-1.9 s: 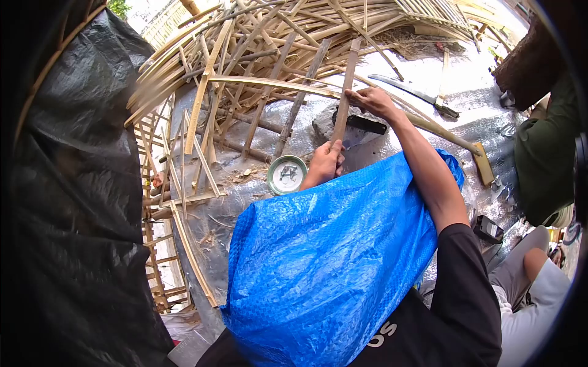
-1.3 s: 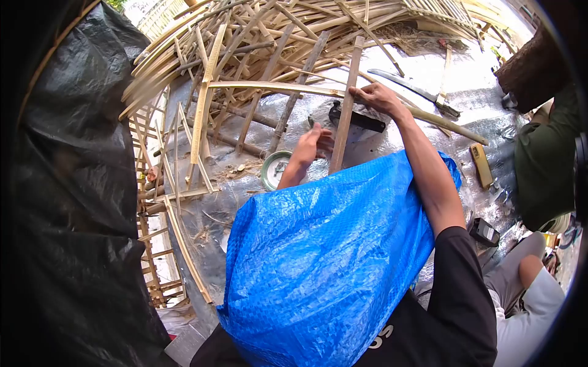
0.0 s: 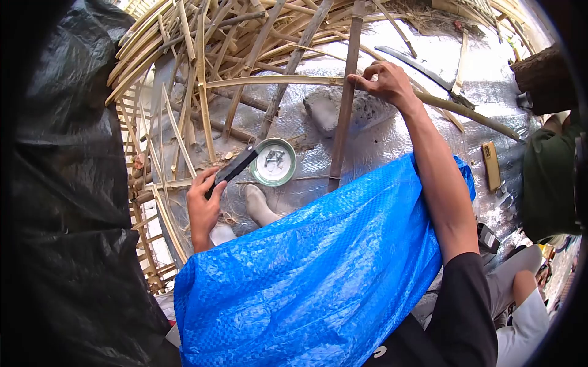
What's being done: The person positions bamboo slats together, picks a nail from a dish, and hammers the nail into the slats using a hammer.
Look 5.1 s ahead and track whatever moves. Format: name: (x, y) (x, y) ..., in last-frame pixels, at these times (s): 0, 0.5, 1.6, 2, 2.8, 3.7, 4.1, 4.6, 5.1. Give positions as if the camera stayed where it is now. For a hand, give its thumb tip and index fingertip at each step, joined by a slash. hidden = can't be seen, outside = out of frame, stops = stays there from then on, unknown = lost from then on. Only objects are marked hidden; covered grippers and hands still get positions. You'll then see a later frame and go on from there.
black claw hammer: (231, 171) (214, 216) (220, 226) stops
dark brown bamboo slat: (347, 95) (348, 96) (348, 96) (348, 92) (351, 98) (365, 96) (360, 98) (354, 95) (351, 96)
pale T-shaped bamboo slat frame: (285, 79) (285, 77) (283, 76) (282, 75) (275, 76) (279, 62) (285, 67) (276, 71) (278, 73)
left hand: (224, 184)/(220, 172) (210, 233)/(203, 229) (343, 123)/(340, 133) (340, 128)/(329, 135) (270, 90)/(276, 99) (208, 263)/(208, 265) (233, 241)/(231, 241) (279, 157)/(274, 151) (276, 161)/(275, 159)
right hand: (349, 81)/(367, 84) (349, 76)/(360, 77) (354, 84)/(359, 79) (350, 82)/(360, 78) (348, 83)/(362, 80) (362, 71)/(371, 69) (356, 76)/(364, 75) (352, 80)/(362, 76) (350, 81)/(363, 78)

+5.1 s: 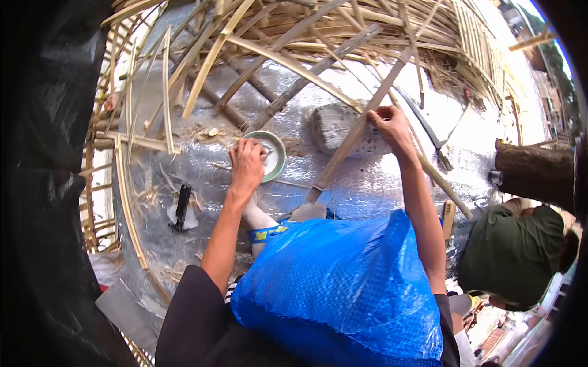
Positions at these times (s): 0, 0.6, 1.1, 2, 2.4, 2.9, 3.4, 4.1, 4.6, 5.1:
pale T-shaped bamboo slat frame: (303, 72) (323, 99) (307, 87) (298, 106) (299, 105) (302, 106) (297, 105) stops
small metal nail: hidden hidden hidden hidden hidden hidden (365, 107) (362, 118) stops
left hand: (264, 157)/(263, 154) (338, 70)/(339, 65) (329, 72)/(327, 73) unknown
right hand: (369, 113)/(378, 112) (365, 118)/(372, 109) (374, 117)/(377, 110) (362, 125)/(371, 113) stops

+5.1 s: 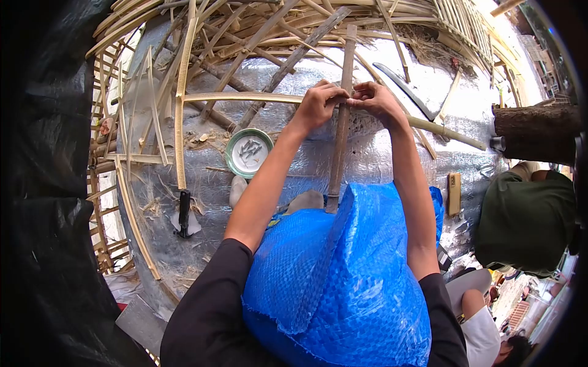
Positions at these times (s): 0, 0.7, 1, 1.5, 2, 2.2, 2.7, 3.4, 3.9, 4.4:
right hand: (346, 104)/(355, 90) (346, 104)/(355, 90) (346, 103)/(356, 90) (346, 104)/(356, 90) (347, 105)/(355, 90) (347, 105)/(355, 90) (346, 104)/(355, 90) (349, 105)/(355, 89) (350, 100)/(355, 89) (350, 92)/(355, 92)

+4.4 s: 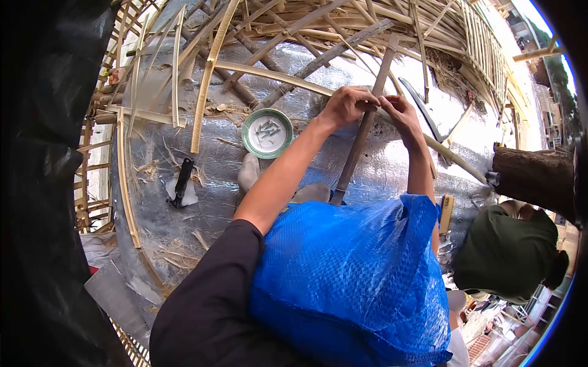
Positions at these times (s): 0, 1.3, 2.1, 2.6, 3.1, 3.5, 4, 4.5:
pale T-shaped bamboo slat frame: (298, 82) (313, 88) (306, 86) (307, 85) (286, 81) (311, 86) (298, 83) (294, 83)
right hand: (382, 99)/(382, 100) (373, 117)/(377, 102) (374, 118)/(378, 102) (374, 117)/(377, 103) (373, 113)/(377, 99) (373, 117)/(376, 100) (374, 115)/(376, 98) (368, 121)/(377, 97)

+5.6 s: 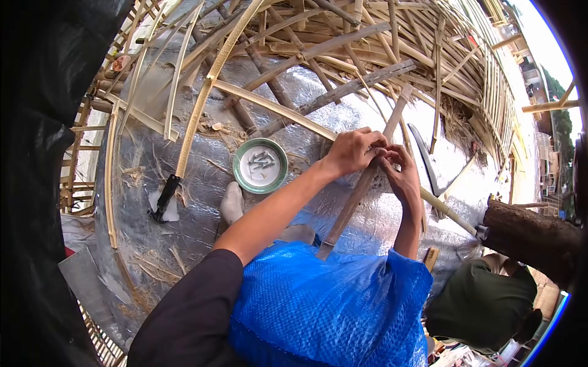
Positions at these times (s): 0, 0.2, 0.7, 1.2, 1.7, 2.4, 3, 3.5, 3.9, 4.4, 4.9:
black claw hammer: (165, 197) (165, 197) (165, 197) (165, 197) (165, 197) (165, 197) (165, 197) (165, 200) (170, 207) (164, 248) (302, 193)
dark brown bamboo slat: (369, 172) (370, 174) (370, 174) (370, 175) (371, 176) (371, 175) (365, 182) (385, 174) (387, 170) (384, 176) (380, 181)
pale T-shaped bamboo slat frame: (296, 117) (296, 117) (296, 117) (297, 118) (300, 119) (300, 118) (299, 117) (317, 129) (315, 128) stops
left hand: (382, 151)/(383, 143) (382, 151)/(383, 143) (379, 151)/(383, 143) (379, 152)/(384, 145) (375, 150)/(383, 145) (379, 152)/(382, 148) (134, 196)/(136, 196) (170, 218)/(157, 211) (176, 228)/(165, 227) (159, 240)/(161, 255) (298, 202)/(287, 224)

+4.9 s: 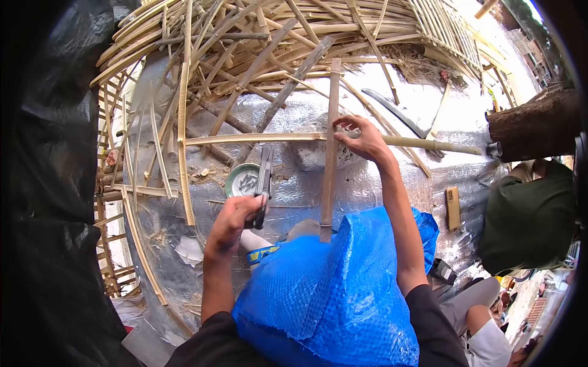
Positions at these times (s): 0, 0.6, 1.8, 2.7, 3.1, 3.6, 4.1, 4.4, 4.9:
black claw hammer: (263, 188) (331, 141) (342, 122) (341, 124) (342, 123) (344, 123) (342, 124) (343, 123) (364, 124)
dark brown bamboo slat: (331, 150) (317, 168) (317, 168) (318, 158) (318, 158) (318, 158) (316, 161) (318, 160) (313, 156)
small metal nail: hidden hidden (316, 125) hidden hidden hidden hidden hidden (331, 132)
left hand: (259, 195)/(262, 217) (331, 141)/(335, 156) (311, 126)/(314, 119) (328, 132)/(327, 128) (322, 132)/(327, 123) (327, 131)/(330, 124) (328, 131)/(326, 125) (328, 133)/(329, 125) (330, 136)/(334, 130)
right hand: (336, 138)/(334, 125) (329, 146)/(332, 93) (332, 135)/(340, 130) (331, 145)/(338, 128) (332, 146)/(340, 131) (332, 144)/(339, 131) (332, 146)/(341, 134) (331, 143)/(339, 130) (354, 132)/(362, 122)

